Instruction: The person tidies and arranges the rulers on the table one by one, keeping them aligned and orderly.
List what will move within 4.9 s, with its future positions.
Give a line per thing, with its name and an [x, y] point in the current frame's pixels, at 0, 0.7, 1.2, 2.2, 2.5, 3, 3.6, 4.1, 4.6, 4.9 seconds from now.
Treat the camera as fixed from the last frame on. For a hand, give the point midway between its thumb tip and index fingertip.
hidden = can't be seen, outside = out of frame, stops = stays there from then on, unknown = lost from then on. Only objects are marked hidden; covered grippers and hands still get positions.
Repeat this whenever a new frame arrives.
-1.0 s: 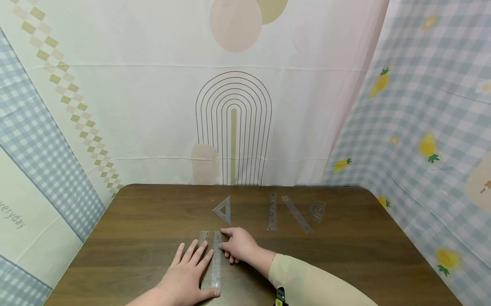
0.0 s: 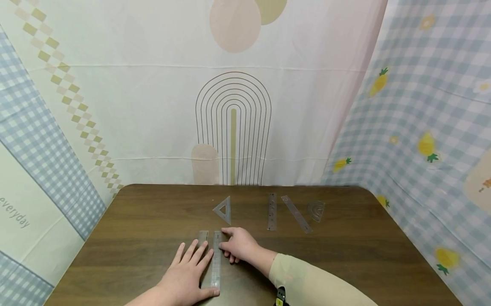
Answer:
left hand: [220, 269] [219, 269] [221, 261] [234, 245] unknown
right hand: [221, 237] [221, 236] [222, 237] [242, 232] [253, 232] [271, 228] [281, 222] [284, 212] [283, 205] [284, 204]

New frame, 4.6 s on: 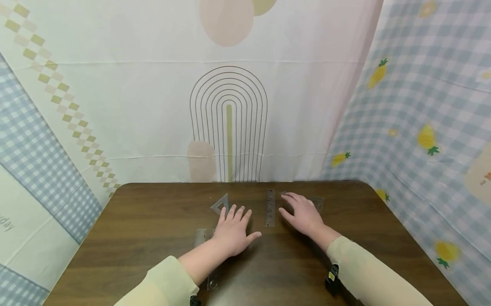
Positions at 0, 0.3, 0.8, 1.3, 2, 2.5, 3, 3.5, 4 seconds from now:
left hand: [257, 221] [260, 220] [264, 218] [268, 217] unknown
right hand: [282, 202] [283, 201] [277, 197] [274, 194] [274, 192] stops

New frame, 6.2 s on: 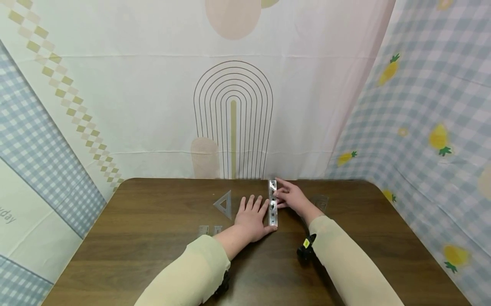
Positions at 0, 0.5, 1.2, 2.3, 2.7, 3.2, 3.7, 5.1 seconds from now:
clear stencil ruler with cut-out shapes: [273, 203] [272, 206] [267, 215] [255, 233] [251, 240] [245, 248] [241, 252] [234, 257]
right hand: [277, 185] [277, 187] [271, 195] [260, 209] [256, 215] [251, 222] [246, 225] [237, 233]

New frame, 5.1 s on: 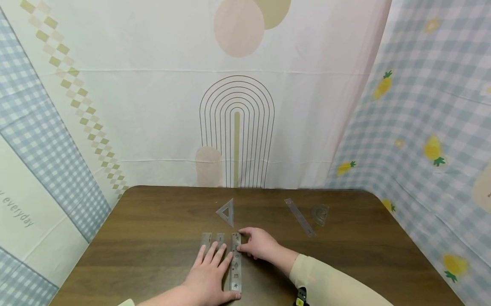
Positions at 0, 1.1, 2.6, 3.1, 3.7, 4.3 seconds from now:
clear stencil ruler with cut-out shapes: [236, 263] [236, 261] [235, 260] [235, 260] [239, 250] [239, 250]
right hand: [239, 240] [239, 239] [238, 238] [238, 238] [240, 236] [249, 230]

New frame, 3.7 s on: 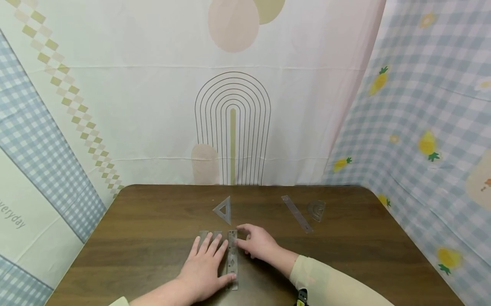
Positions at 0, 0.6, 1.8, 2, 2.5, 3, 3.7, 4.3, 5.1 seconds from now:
left hand: [234, 258] [240, 246] [268, 230] [270, 229] [274, 226] [286, 226] [299, 223] [302, 220] unknown
right hand: [237, 234] [247, 228] [272, 213] [276, 210] [284, 205] [290, 201] [292, 200] [289, 198] [288, 198]

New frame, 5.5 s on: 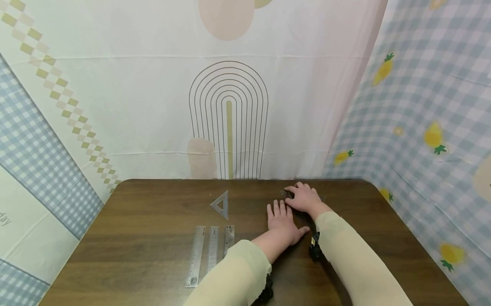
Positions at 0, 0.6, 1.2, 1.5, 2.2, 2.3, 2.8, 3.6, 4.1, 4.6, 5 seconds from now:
translucent straight ruler: [295, 211] [296, 211] [299, 210] [297, 209] [297, 208] [297, 208] [297, 207] [292, 207] [289, 210] [278, 216] [273, 221]

